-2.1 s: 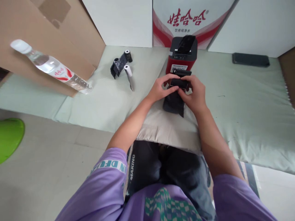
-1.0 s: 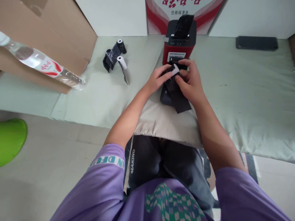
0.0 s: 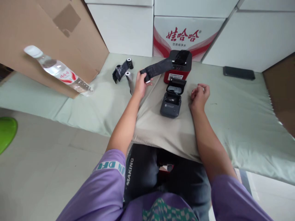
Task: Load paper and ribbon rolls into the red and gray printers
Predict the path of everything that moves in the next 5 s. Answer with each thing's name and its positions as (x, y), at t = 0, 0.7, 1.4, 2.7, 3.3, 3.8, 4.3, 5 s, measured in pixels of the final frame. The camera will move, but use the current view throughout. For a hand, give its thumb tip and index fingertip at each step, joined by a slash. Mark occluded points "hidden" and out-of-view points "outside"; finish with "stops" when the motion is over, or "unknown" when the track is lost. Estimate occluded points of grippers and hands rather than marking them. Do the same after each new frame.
black paper roll with white end: (146, 76) (144, 79) (143, 76) (138, 66) (134, 69) stops
thin black ribbon roll: (118, 70) (118, 70) (118, 70) (118, 70) (118, 70) (118, 70) (118, 70) (115, 64)
left hand: (146, 68)/(146, 70) (147, 83)/(145, 73) (148, 78)/(143, 77) (147, 66)/(142, 65) (155, 97)/(155, 98) (155, 96)/(155, 96) (128, 80)/(130, 79) (119, 61)/(115, 60)
right hand: (201, 83)/(196, 82) (198, 82)/(197, 85) (196, 83)/(196, 85) (193, 85)/(195, 85) (191, 85)/(192, 86) (184, 86)/(185, 85) (186, 86)/(187, 84) (186, 89)/(188, 87)

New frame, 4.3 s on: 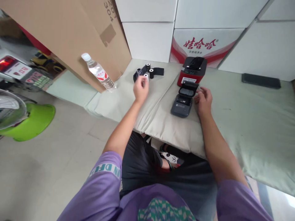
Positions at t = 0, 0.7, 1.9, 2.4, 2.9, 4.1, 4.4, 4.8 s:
thin black ribbon roll: (138, 72) (136, 68) (183, 99) hidden hidden hidden hidden hidden
left hand: (145, 82)/(147, 80) (140, 66)/(137, 65) (184, 100)/(185, 100) (183, 103)/(180, 103) (180, 99)/(180, 91) (179, 97)/(184, 93) stops
right hand: (198, 90)/(199, 88) (198, 92)/(200, 91) (199, 87)/(194, 87) (185, 96)/(186, 93) (185, 99)/(184, 94) (190, 96)/(186, 95) stops

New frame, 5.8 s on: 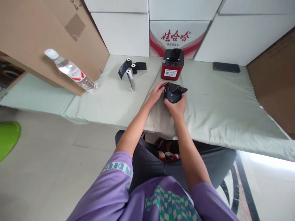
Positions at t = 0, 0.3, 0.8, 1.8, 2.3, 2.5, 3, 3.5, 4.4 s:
gray portable printer: (182, 87) (192, 81) (200, 78) stops
red printer with black lid: (172, 64) (172, 64) (172, 64) (173, 65) (173, 65) (173, 66) (172, 88) (171, 89) (171, 90)
left hand: (164, 87)/(168, 82) (165, 90)/(168, 84) (167, 92)/(170, 88) (163, 89)/(165, 86) (165, 61)/(166, 62) unknown

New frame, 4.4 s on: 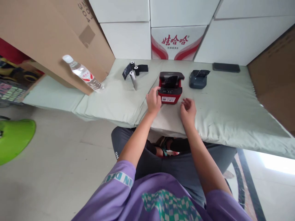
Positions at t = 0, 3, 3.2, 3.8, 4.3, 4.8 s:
black paper roll with white end: hidden (131, 76) (131, 71) (144, 72) (147, 74) (147, 75)
left hand: (158, 95)/(160, 88) (133, 77)/(130, 73) (135, 69)/(132, 67) (144, 75)/(147, 67) (144, 76)/(148, 68) (139, 73)/(139, 68)
right hand: (181, 105)/(185, 99) (142, 86)/(141, 90) stops

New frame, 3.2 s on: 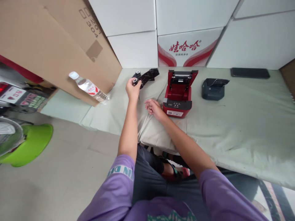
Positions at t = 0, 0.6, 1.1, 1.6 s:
black paper roll with white end: (136, 82) (150, 81) (153, 84) (153, 85)
left hand: (140, 80)/(137, 78) (150, 85)/(153, 77) (149, 86)/(154, 78) (145, 83)/(144, 78)

